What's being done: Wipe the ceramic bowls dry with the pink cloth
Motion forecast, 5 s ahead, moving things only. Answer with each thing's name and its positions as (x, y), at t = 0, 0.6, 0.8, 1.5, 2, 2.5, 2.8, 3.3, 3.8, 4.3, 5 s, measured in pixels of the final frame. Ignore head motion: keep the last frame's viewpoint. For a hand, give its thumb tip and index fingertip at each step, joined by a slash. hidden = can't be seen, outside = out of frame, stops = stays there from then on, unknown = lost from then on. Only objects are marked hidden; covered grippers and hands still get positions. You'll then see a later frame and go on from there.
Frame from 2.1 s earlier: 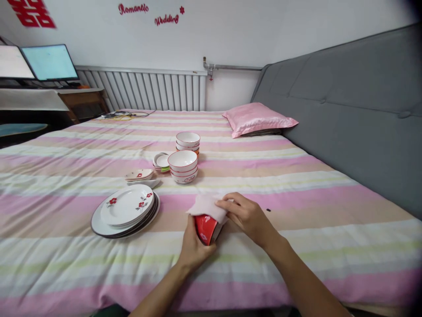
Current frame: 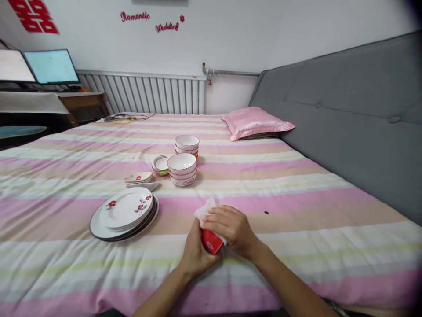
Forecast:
red floral bowl: (212, 240) (218, 229) (213, 232) (214, 224) (216, 227) (207, 243) (212, 233) (218, 228) (207, 243) (217, 227) (220, 227)
pink cloth: (207, 212) (224, 206) (215, 212) (232, 220) (229, 209) (212, 208) (211, 209) (227, 206) (211, 206) (225, 207) (231, 205)
left hand: (215, 248)/(211, 221) (213, 251)/(209, 216) (213, 251)/(208, 217) (224, 251)/(200, 210) (213, 246)/(204, 215) (218, 251)/(208, 220) (214, 250)/(207, 217) (213, 251)/(205, 216) (217, 248)/(208, 219) (219, 248)/(206, 216) (217, 252)/(212, 223)
right hand: (210, 226)/(201, 227) (221, 214)/(216, 202) (215, 217)/(206, 212) (221, 213)/(213, 205) (227, 220)/(219, 203) (205, 227)/(197, 225) (215, 220)/(205, 216) (232, 219)/(217, 203) (203, 227)/(195, 227) (229, 215)/(215, 203) (225, 213)/(222, 204)

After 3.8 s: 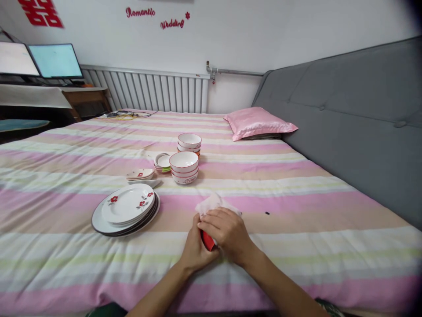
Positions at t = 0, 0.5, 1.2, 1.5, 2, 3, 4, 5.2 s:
red floral bowl: (208, 240) (218, 225) (221, 226) (213, 238) (214, 240) (223, 220) (218, 227) (215, 235)
pink cloth: (214, 204) (227, 206) (233, 204) (213, 206) (215, 207) (235, 203) (230, 211) (221, 219)
left hand: (218, 246)/(209, 217) (220, 246)/(208, 214) (217, 250)/(214, 221) (219, 248)/(214, 227) (219, 244)/(215, 225) (228, 256)/(207, 210) (219, 244)/(210, 214) (215, 252)/(212, 218)
right hand: (205, 225)/(197, 225) (231, 214)/(217, 202) (227, 212)/(224, 202) (212, 222)/(204, 223) (207, 227)/(204, 230) (232, 208)/(225, 200) (224, 212)/(216, 207) (223, 220)/(214, 215)

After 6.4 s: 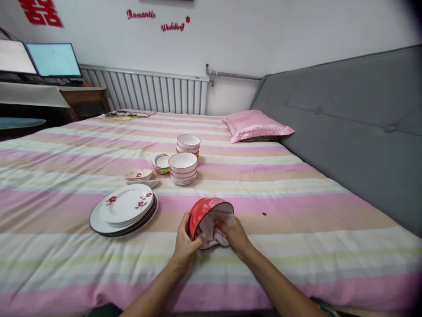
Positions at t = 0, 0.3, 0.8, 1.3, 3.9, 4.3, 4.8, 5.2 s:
red floral bowl: (212, 218) (206, 213) (191, 208) (197, 213) (214, 201) (234, 177) (248, 160) (249, 161)
pink cloth: (215, 232) (211, 235) (217, 235) (227, 244) (224, 236) (237, 195) (244, 170) (243, 173)
left hand: (206, 231)/(199, 210) (201, 225)/(194, 207) (184, 213)/(182, 208) (187, 216)/(189, 211) unknown
right hand: (215, 220)/(212, 215) (212, 226)/(207, 221) (222, 227)/(219, 222) (218, 215)/(219, 219) (223, 216)/(218, 219) unknown

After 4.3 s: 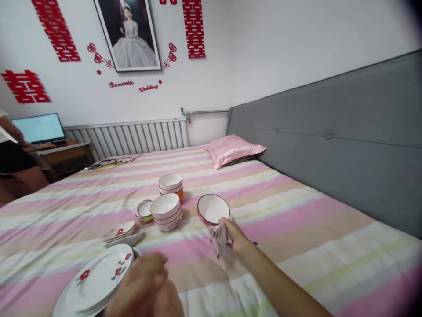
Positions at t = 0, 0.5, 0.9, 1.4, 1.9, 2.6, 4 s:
red floral bowl: (223, 210) (235, 187) (236, 189) stops
pink cloth: (228, 231) (232, 199) (232, 203) (193, 216) (188, 221) (209, 227) (217, 200)
white bowl with red rim: (166, 207) (166, 207) (166, 207) (166, 207) (165, 209) (200, 207) (206, 216)

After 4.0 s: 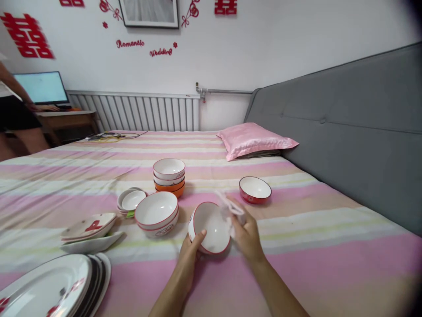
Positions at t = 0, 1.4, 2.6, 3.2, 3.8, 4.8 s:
pink cloth: (232, 210) (207, 248) (222, 234) (214, 238) stops
right hand: (228, 214)/(226, 200) (202, 267)/(196, 254) (209, 224)/(202, 225) (210, 249)/(204, 248) (210, 256)/(198, 237) (211, 251)/(200, 239)

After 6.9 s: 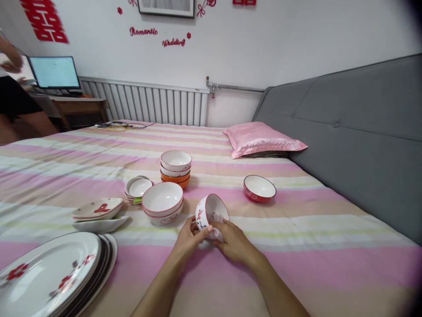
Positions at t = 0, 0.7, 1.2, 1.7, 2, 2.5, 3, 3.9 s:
pink cloth: (217, 228) (217, 228) (216, 227) (216, 227) (217, 231) (219, 226) (228, 228) (248, 233)
white bowl with red rim: (212, 217) (212, 216) (212, 215) (212, 215) (213, 215) (212, 214) (211, 217) (221, 223)

